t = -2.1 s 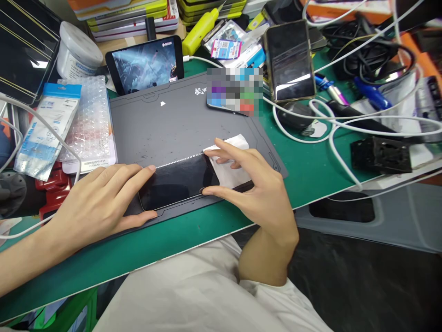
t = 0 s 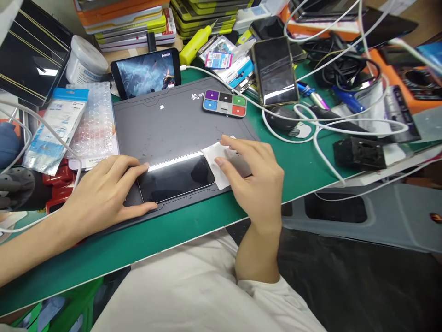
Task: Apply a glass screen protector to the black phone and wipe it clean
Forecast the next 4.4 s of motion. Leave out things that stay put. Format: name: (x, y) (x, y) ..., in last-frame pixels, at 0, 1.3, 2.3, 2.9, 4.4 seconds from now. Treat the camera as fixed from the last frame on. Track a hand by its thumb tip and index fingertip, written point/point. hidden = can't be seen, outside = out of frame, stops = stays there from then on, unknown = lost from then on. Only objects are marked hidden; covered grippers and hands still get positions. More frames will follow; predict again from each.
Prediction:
white cleaning wipe: (222, 162) (185, 178) (198, 172) (198, 174) (229, 151)
right hand: (219, 157)/(217, 140) (198, 192)/(183, 182) (219, 186)/(198, 176) (216, 192)/(198, 176) (199, 204)/(192, 181)

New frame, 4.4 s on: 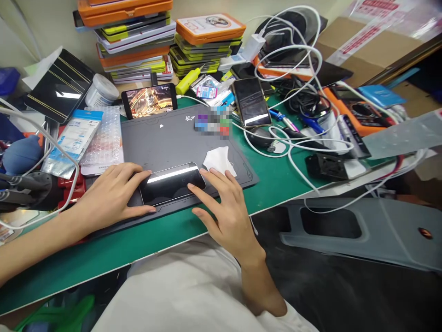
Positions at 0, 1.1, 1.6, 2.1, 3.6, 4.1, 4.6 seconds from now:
right hand: (194, 207)/(188, 186) (155, 226)/(157, 200) (154, 226)/(150, 198) (169, 192)/(164, 173) (197, 173)/(183, 165) (171, 181)/(169, 168) (145, 191)/(146, 168)

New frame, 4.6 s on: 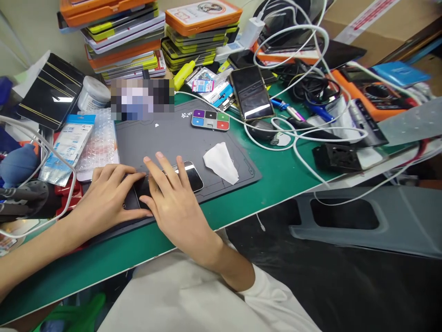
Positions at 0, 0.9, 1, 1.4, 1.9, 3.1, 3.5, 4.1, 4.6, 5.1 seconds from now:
right hand: (141, 196)/(142, 172) (187, 174)/(180, 161) (180, 178)/(178, 162) (150, 190)/(160, 166) (181, 178)/(181, 159) (136, 207)/(149, 174) (122, 214)/(137, 176) (129, 227)/(134, 188) (156, 226)/(146, 201) (203, 198)/(187, 183)

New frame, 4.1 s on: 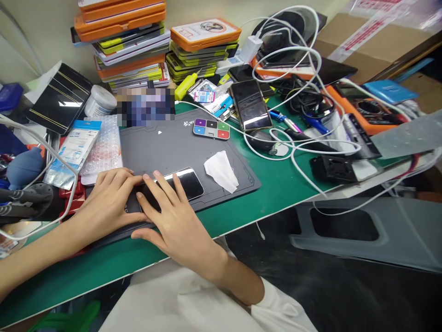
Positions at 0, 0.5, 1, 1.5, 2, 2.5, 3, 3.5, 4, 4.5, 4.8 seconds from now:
left hand: (151, 213)/(142, 180) (152, 218)/(144, 184) (152, 218)/(145, 184) (153, 217)/(147, 183) (151, 215)/(147, 184) (150, 216)/(145, 185) (151, 214)/(144, 185) (147, 208)/(155, 189) (143, 209)/(158, 189) (142, 210)/(155, 191) (142, 210)/(155, 191)
right hand: (131, 231)/(136, 193) (158, 231)/(148, 206) (204, 204)/(189, 189) (210, 193)/(193, 180) (181, 185)/(180, 166) (145, 196)/(155, 173) (158, 215)/(152, 192) (194, 183)/(185, 169) stops

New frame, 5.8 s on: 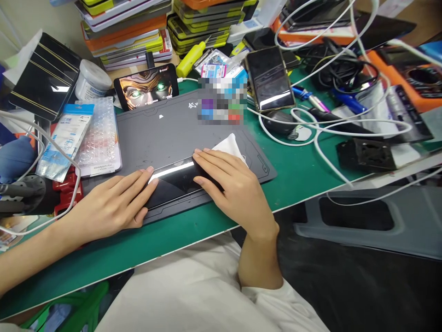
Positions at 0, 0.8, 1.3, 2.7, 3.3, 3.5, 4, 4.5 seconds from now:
clear glass screen protector: (171, 183) (171, 183) (172, 183) (173, 181) (163, 167) (132, 138) (93, 112) (67, 103)
white cleaning wipe: (229, 152) (229, 152) (229, 152) (229, 152) (221, 156) (198, 165) (188, 158) (188, 161)
left hand: (142, 202)/(161, 181) (141, 203)/(166, 182) (143, 204)/(160, 183) (147, 200)/(157, 175) (131, 183)/(152, 163) (108, 161)/(139, 146) (68, 141)/(99, 107) (83, 148)/(83, 103)
right hand: (195, 177)/(187, 156) (185, 188)/(186, 156) (185, 190)/(189, 156) (201, 182)/(200, 142) (219, 161)/(209, 158) (204, 177)/(189, 169) (174, 195)/(178, 155) (172, 199)/(176, 158)

